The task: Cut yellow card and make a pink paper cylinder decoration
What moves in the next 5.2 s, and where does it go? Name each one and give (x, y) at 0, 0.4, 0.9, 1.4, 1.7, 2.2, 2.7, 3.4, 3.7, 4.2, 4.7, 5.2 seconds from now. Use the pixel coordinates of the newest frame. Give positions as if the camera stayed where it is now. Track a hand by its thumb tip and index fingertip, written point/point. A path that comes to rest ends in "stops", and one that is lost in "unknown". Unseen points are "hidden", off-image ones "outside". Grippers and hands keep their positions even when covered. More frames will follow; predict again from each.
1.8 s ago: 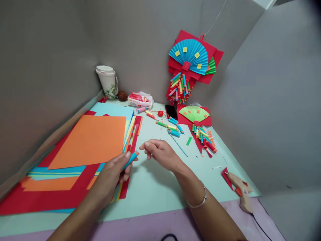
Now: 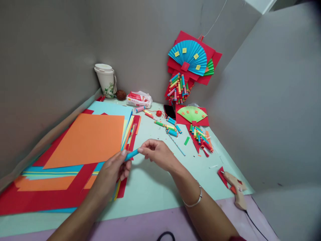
blue paper tube: (132, 155) (172, 122) (172, 120) (172, 119) (172, 119) (172, 119) (172, 119) (172, 119) (172, 119) hidden hidden hidden
green paper tube: (168, 149) (168, 149) (168, 149) (166, 146) (171, 126) (165, 123) stops
green paper tube: (160, 149) (160, 149) (160, 149) (160, 149) (160, 149) (160, 149) (160, 149) (161, 149) (159, 143) (167, 116) (171, 118) hidden
left hand: (128, 151)/(132, 162) (136, 155)/(139, 160) (137, 156)/(139, 161) (141, 161)/(140, 164) (143, 166)/(143, 167) (142, 167)/(142, 168) stops
right hand: (141, 147)/(144, 150) (174, 119)/(175, 121) (175, 122)/(176, 124) (170, 149)/(172, 147) (174, 124)/(176, 123) (170, 132)/(172, 132) (170, 141)/(174, 142) (161, 142)/(166, 142) (157, 146)/(160, 144) (167, 119)/(168, 116) (173, 120)/(174, 118) (167, 124)/(167, 121)

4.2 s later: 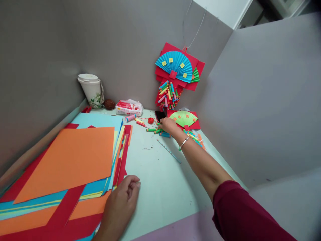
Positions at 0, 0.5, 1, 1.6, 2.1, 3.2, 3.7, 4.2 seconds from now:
green paper tube: (158, 131) (158, 131) (158, 131) (164, 127) hidden (164, 128) stops
green paper tube: (151, 130) (151, 130) (151, 130) (151, 130) (151, 130) (164, 132) stops
right hand: (160, 126)/(161, 124) (166, 127)/(167, 125) (160, 132)/(160, 129) (164, 128)/(165, 126) (159, 130)/(160, 127) (166, 130)/(167, 127) (174, 135)/(175, 134) unknown

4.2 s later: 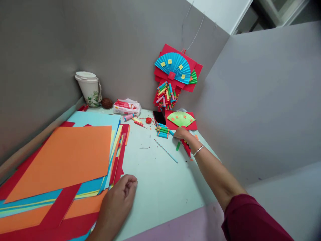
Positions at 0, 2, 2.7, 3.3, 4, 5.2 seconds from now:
yellow paper tube: (137, 120) (139, 119) (156, 139) (130, 179) (132, 177) (136, 179)

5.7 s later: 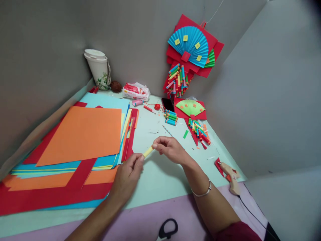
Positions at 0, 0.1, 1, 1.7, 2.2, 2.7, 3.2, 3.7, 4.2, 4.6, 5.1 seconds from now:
yellow paper tube: (148, 152) (148, 151) (144, 149) (172, 110) (173, 113) stops
large red card sheet: (53, 197) (53, 197) (53, 197) (53, 197) (53, 197) (53, 197) (53, 197) (53, 197) (45, 199) (45, 199) (32, 200)
left hand: (144, 157)/(144, 162) (143, 156)/(144, 162) (141, 155)/(142, 159) (143, 160)/(143, 158) (143, 161)/(143, 159) (142, 162)/(140, 166) (147, 162)/(143, 160) (126, 153)/(115, 141) (119, 159)/(115, 145) (109, 156)/(109, 156) (98, 151)/(94, 153)
right hand: (153, 146)/(154, 149) (154, 145)/(154, 148) (140, 154)/(144, 152) (172, 113)/(173, 110) (139, 123)/(138, 120) (127, 140)/(127, 144) (130, 137)/(129, 139) (136, 132)/(134, 134) (136, 134)/(135, 134) (136, 135)/(135, 135) (132, 140)/(130, 141)

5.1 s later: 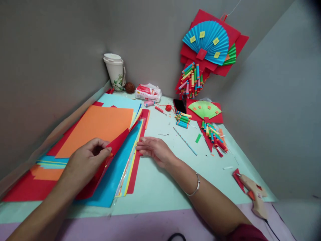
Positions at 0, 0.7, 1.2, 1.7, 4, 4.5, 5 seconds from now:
orange card sheet: (99, 130) (96, 131) (96, 131) (97, 131) (95, 134) (95, 134) (90, 133)
large red card sheet: (50, 190) (60, 189) (49, 192) (69, 184) (37, 199) stops
left hand: (109, 149)/(105, 151) (114, 149)/(110, 152) (117, 154)/(115, 157) (122, 155)/(120, 156) (120, 157)/(113, 144) (120, 155)/(112, 144) (109, 149)/(114, 154)
right hand: (141, 140)/(140, 142) (139, 140)/(139, 142) (138, 141)/(137, 143) (135, 141)/(136, 140) (130, 114)/(134, 113) (132, 115)/(135, 115) (131, 117)/(134, 118)

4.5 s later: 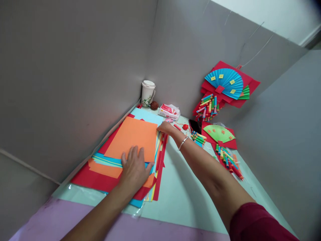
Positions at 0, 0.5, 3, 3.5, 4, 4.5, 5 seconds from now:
yellow card sheet: hidden hidden (177, 164) (180, 168) (182, 170) stops
orange card sheet: (133, 139) (133, 138) hidden (130, 132) stops
left hand: (149, 160)/(143, 149) (145, 153)/(146, 158) unknown
right hand: (156, 127)/(158, 127) (156, 129)/(157, 130) (192, 158)/(190, 160) (195, 158)/(192, 161) stops

